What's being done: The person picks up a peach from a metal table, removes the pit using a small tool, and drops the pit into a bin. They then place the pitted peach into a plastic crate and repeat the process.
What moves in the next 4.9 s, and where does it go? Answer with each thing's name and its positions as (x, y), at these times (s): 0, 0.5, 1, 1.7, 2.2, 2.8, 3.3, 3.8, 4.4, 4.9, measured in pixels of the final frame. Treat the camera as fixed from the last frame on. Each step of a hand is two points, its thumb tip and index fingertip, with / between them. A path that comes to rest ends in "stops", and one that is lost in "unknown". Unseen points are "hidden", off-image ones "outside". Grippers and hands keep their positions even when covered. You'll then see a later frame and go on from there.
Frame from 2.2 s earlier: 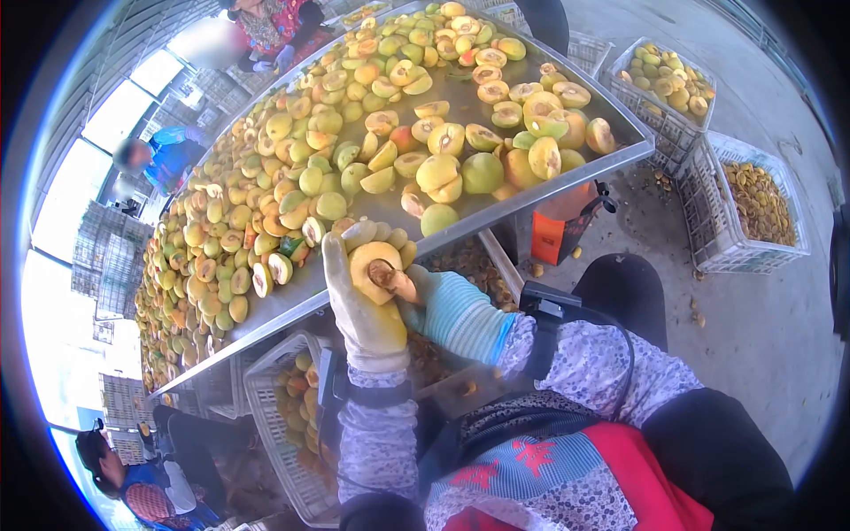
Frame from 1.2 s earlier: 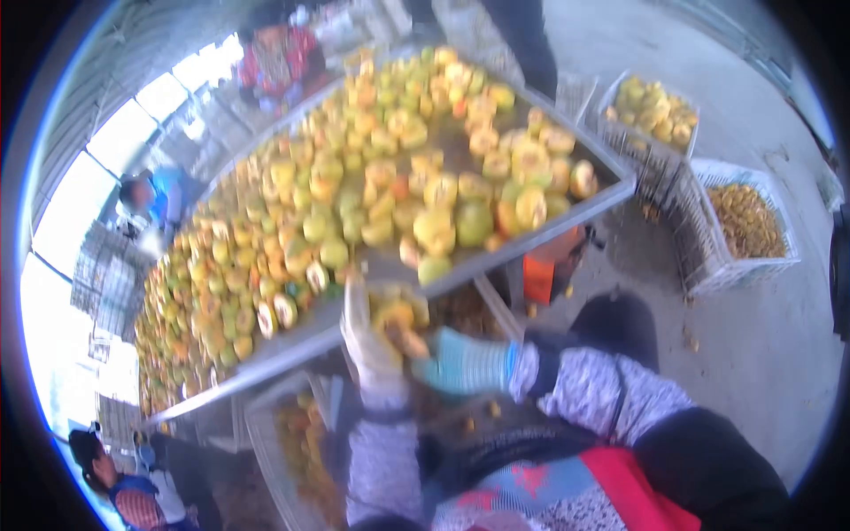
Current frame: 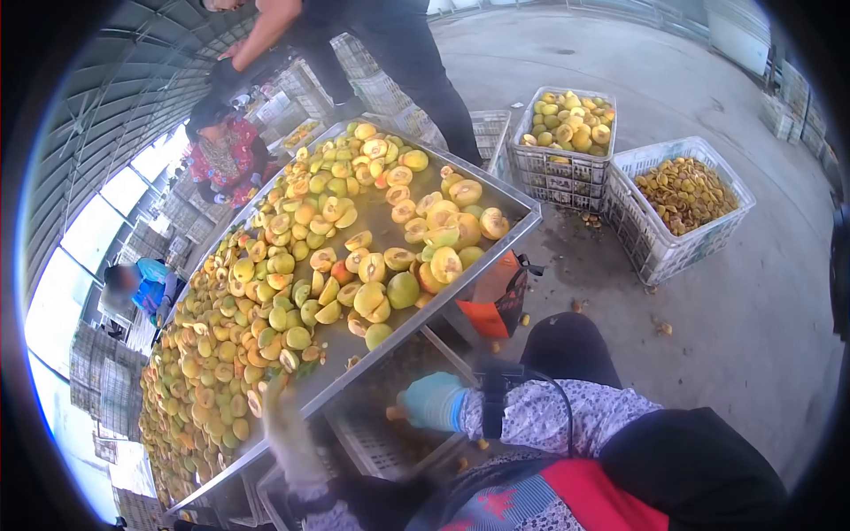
wooden-handled pitting tool: (397, 413) (414, 408) (414, 401) (399, 422) (400, 423) (403, 404) (341, 386) (374, 423) (369, 400) (346, 370)
yellow peach half: hidden hidden hidden hidden (360, 284) (352, 256) (334, 399) (285, 483) hidden hidden
orange peach half: hidden hidden hidden hidden hidden hidden hidden (306, 376) (311, 328) (313, 368)
left hand: (291, 400)/(280, 388) (466, 248)/(482, 224) (404, 184)/(402, 170) (347, 281)/(346, 277) (365, 275)/(363, 269) (328, 242)/(359, 242) (319, 389)/(323, 368) (279, 479)/(274, 465) (325, 333)/(305, 319) (314, 360)/(306, 347)
right hand: (397, 414)/(413, 409) (429, 409)/(427, 405) (422, 404)/(429, 398) (416, 418)/(415, 416) (408, 420)/(414, 416) (417, 404)/(414, 398) (344, 391)/(336, 370) (380, 432)/(386, 419) (369, 404)/(383, 395) (348, 383)/(357, 369)

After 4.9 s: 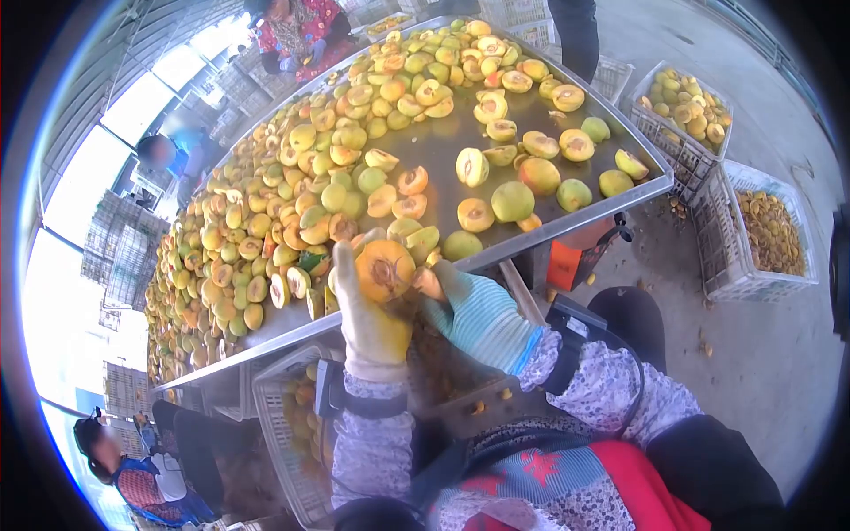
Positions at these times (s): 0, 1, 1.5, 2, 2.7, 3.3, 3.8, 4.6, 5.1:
wooden-handled pitting tool: (424, 281) (409, 311) (410, 312) (412, 318) (422, 353) (443, 324) (413, 291) (399, 313) (403, 325)
orange peach half: (384, 269) (385, 301) (392, 300) (396, 304) (416, 326) hidden hidden hidden hidden
yellow-orange peach half: hidden hidden hidden hidden (366, 276) (366, 276) (375, 277) (374, 303) (380, 309)
left hand: (388, 259)/(380, 239) (342, 282)/(374, 264) (347, 276)/(386, 270) (373, 276)/(392, 270) (391, 283)/(421, 305) (348, 275)/(318, 258) (360, 255)/(356, 240) (330, 279)/(362, 272) (340, 276)/(373, 275)
right hand: (423, 299)/(439, 284) (408, 327)/(416, 306) (405, 329)/(413, 315) (409, 337)/(404, 326) (423, 379)/(419, 375) (454, 337)/(463, 322) (411, 311)/(420, 294) (401, 328)/(410, 311) (405, 343)/(409, 329)

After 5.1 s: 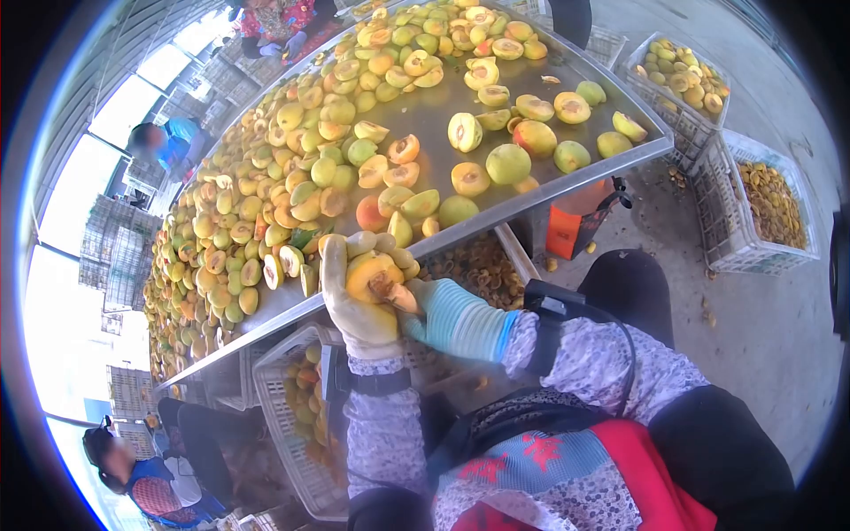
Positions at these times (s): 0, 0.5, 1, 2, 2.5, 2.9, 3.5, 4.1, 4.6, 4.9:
wooden-handled pitting tool: (398, 295) (405, 303) (445, 319) (402, 268) (396, 291) (396, 299) (408, 326) (425, 328) stops
yellow-orange peach half: (373, 277) (388, 278) (333, 297) hidden hidden hidden hidden hidden hidden hidden
pale yellow peach half: hidden (336, 250) (336, 250) (378, 261) (372, 278) (375, 284) (387, 306) (390, 318) (400, 314) (379, 301)
left hand: (329, 244)/(364, 242) (359, 233)/(394, 252) (292, 278)/(315, 265) (342, 237)/(369, 220) (330, 253)/(357, 250) (329, 251)/(366, 253) (348, 253)/(392, 263) (377, 263)/(418, 290) (374, 259)/(407, 264) (343, 257)/(367, 271)
right hand: (401, 313)/(406, 300) (406, 322)/(408, 314) (457, 330)/(460, 319) (400, 281)/(412, 271) (391, 305)/(400, 300) (393, 321)/(403, 322) (408, 349)/(403, 349) (421, 355)/(432, 357) (428, 356)/(442, 365) (426, 348)/(428, 336)

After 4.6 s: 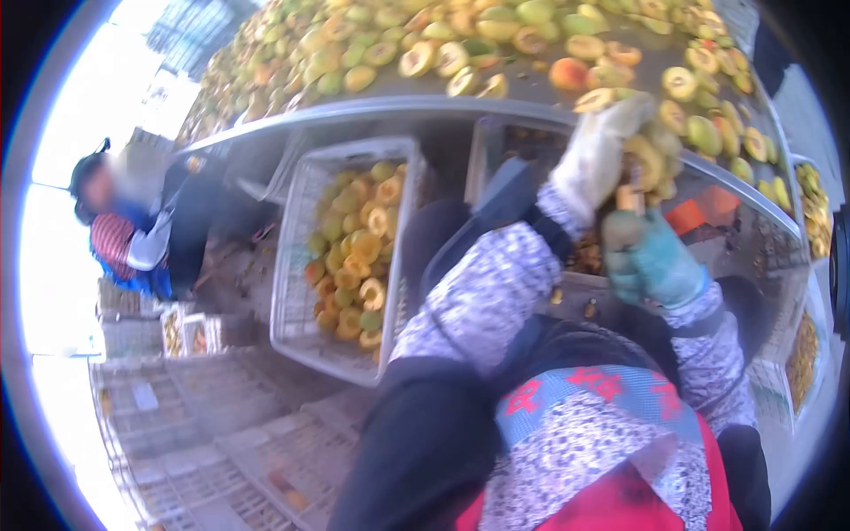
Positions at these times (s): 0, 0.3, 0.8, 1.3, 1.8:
wooden-handled pitting tool: (630, 200) (607, 204) (613, 194) (580, 222) (572, 231)
pale yellow peach half: (641, 162) (611, 138) (505, 113) hidden hidden
left hand: (641, 100)/(659, 129) (601, 75)/(625, 104) (470, 54)/(503, 64) (399, 195)/(386, 190) (371, 296)/(367, 284)
right hand: (617, 223)/(613, 242) (601, 216)/(599, 208) (607, 206)/(618, 205) (573, 233)/(586, 228) (565, 245)/(576, 236)

